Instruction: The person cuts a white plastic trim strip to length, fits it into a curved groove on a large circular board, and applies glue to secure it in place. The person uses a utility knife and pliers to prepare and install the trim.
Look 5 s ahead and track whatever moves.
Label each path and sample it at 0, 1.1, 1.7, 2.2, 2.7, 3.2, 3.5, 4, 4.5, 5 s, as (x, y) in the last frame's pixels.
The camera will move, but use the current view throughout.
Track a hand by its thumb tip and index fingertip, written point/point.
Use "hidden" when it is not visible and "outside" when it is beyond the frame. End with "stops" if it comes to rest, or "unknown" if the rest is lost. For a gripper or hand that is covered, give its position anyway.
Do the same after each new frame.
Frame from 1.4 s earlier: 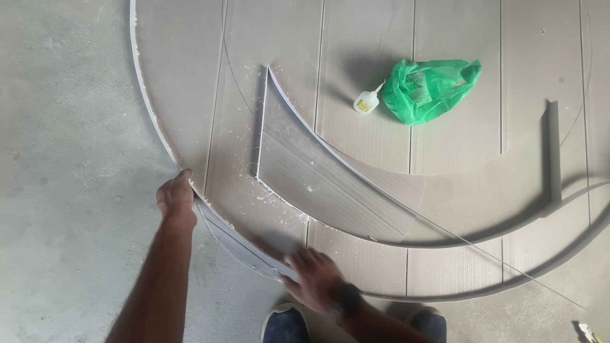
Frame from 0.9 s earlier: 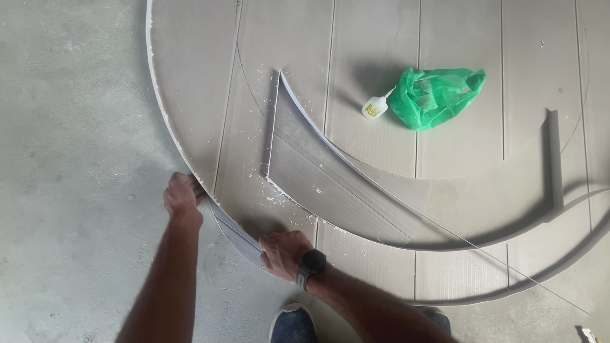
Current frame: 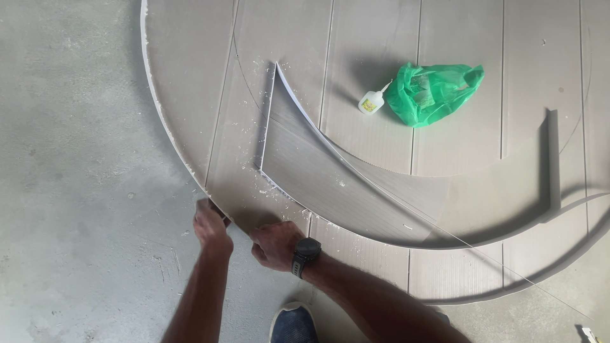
white plastic trim strip: (383, 193) (383, 193) (383, 193) (383, 193) (383, 193) (383, 193) (383, 193) (383, 193) (394, 192) (407, 175)
left hand: (205, 202)/(217, 199) (243, 206)/(236, 213) (237, 200)/(238, 217) (236, 201)/(238, 219) (242, 205)/(240, 225) (238, 208)/(236, 222) (235, 209)/(235, 224) (240, 198)/(225, 220) (327, 145)/(309, 153) (333, 129)/(327, 139)
right hand: (257, 241)/(260, 246) (437, 188)/(454, 181) (439, 192)/(448, 186) (437, 197)/(451, 186) (440, 196)/(456, 183) (439, 200)/(458, 184) (435, 206)/(456, 187) (430, 196)/(443, 189) (441, 219)/(443, 214) (494, 201)/(484, 195)

